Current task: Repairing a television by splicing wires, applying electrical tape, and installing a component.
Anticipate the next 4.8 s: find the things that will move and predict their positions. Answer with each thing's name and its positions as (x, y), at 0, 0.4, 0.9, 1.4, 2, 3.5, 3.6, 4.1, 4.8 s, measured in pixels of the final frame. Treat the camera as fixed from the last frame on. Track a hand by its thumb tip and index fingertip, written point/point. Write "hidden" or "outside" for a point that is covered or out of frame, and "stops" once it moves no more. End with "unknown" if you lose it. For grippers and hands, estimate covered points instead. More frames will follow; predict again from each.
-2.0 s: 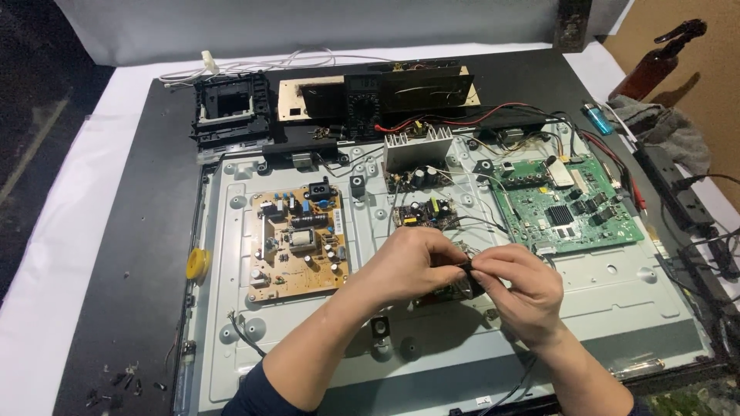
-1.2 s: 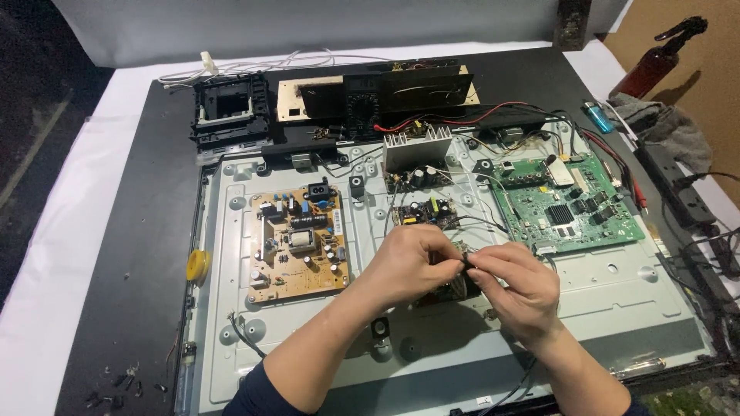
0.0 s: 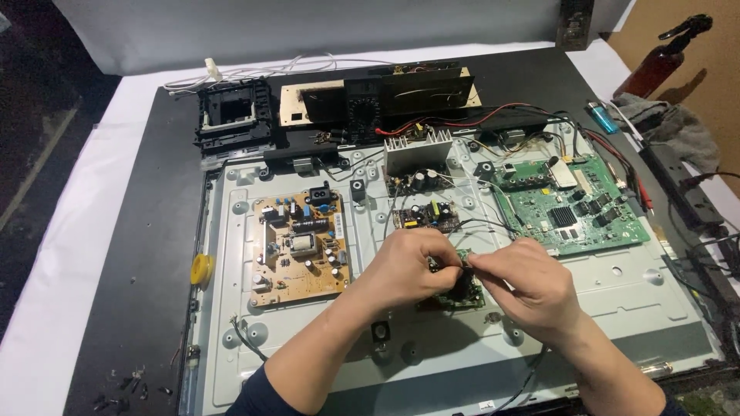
black electrical tape roll: (462, 284) (462, 281) (461, 282) (460, 282) (458, 281) (451, 282) (449, 282) (457, 278) (458, 269)
thin black spliced wire: (465, 263) (465, 262) (466, 264) (466, 264) (462, 263) (457, 255) (456, 255) (454, 257) (450, 248)
left hand: (453, 271)/(457, 270) (455, 268)/(457, 267) (455, 268)/(458, 266) (453, 269)/(459, 263) (455, 267)/(457, 263) (447, 259)/(445, 261) (447, 259)/(445, 260) (443, 259)/(441, 262) (441, 255)/(439, 258)
right hand: (480, 266)/(469, 260) (477, 262)/(467, 254) (481, 262)/(467, 263) (481, 261)/(470, 269) (473, 262)/(464, 261) (461, 260)/(458, 243) (460, 259)/(462, 239) (470, 265)/(460, 258) (461, 254)/(458, 248)

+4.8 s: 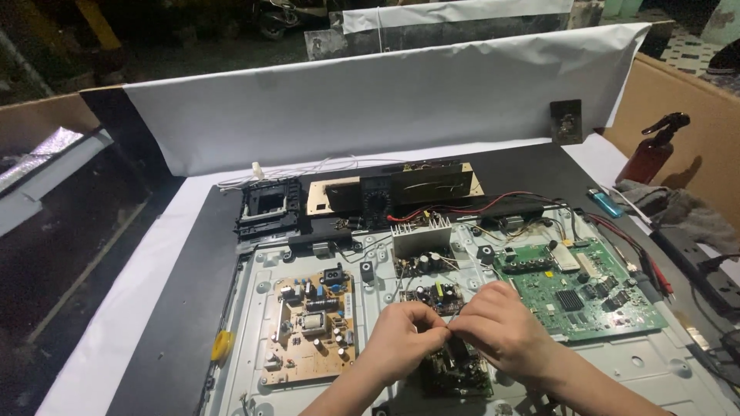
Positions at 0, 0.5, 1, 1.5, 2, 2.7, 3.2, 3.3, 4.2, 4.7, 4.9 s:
black electrical tape roll: (457, 350) (453, 339) (448, 341) (447, 332) (442, 310) (451, 302) (453, 293) (454, 295) (453, 302) (457, 307) (460, 303)
left hand: (440, 335)/(439, 338) (446, 325)/(444, 327) (444, 325)/(444, 326) (428, 312)/(427, 298) (435, 320)/(423, 280) (452, 328)/(442, 284) (485, 366)/(470, 356) (477, 351)/(454, 342) (457, 321)/(423, 324) (461, 326)/(426, 331) (462, 326)/(427, 327)
right hand: (458, 334)/(453, 328) (460, 327)/(458, 321) (459, 332)/(460, 328) (460, 330)/(456, 325) (452, 336)/(452, 335) (456, 327)/(452, 317) (457, 311)/(463, 301) (455, 314)/(463, 305) (452, 328)/(461, 322) (457, 326)/(467, 319) (458, 324)/(469, 317)

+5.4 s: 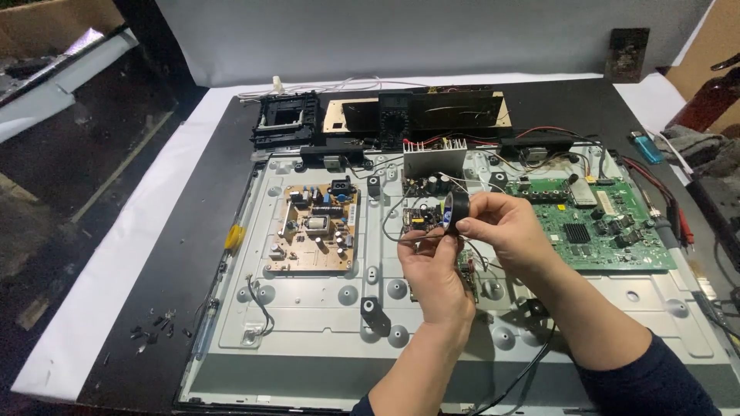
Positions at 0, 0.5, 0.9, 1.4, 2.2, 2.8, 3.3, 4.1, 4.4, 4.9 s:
black electrical tape roll: (456, 211) (459, 212) (455, 207) (455, 212) (452, 214) (454, 217) (455, 211) (443, 213) stops
left hand: (452, 229)/(419, 231) (462, 232)/(428, 238) (444, 236)/(413, 223) (448, 238)/(419, 226) (445, 237)/(417, 225) (447, 242)/(423, 231) (451, 239)/(426, 229) (444, 242)/(420, 231) stops
right hand: (450, 228)/(462, 224) (459, 208)/(465, 209) (465, 228)/(466, 228) (461, 234)/(464, 233) (456, 238)/(456, 233) (457, 239)/(462, 238) (463, 233)/(466, 232) (611, 266)/(600, 248) outside outside

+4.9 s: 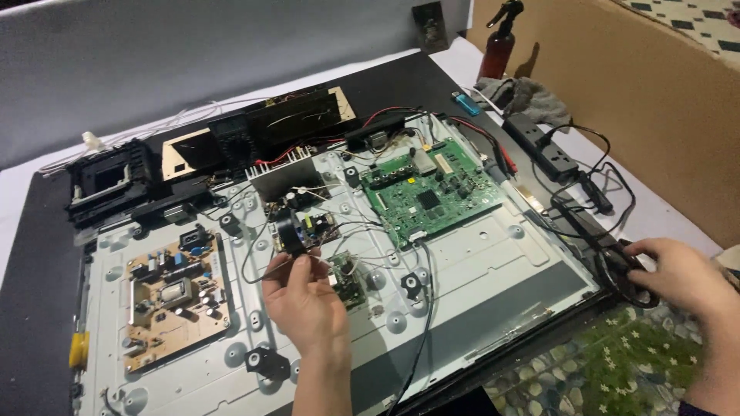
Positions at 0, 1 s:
right hand: (642, 279)/(636, 256) (587, 312)/(561, 261)

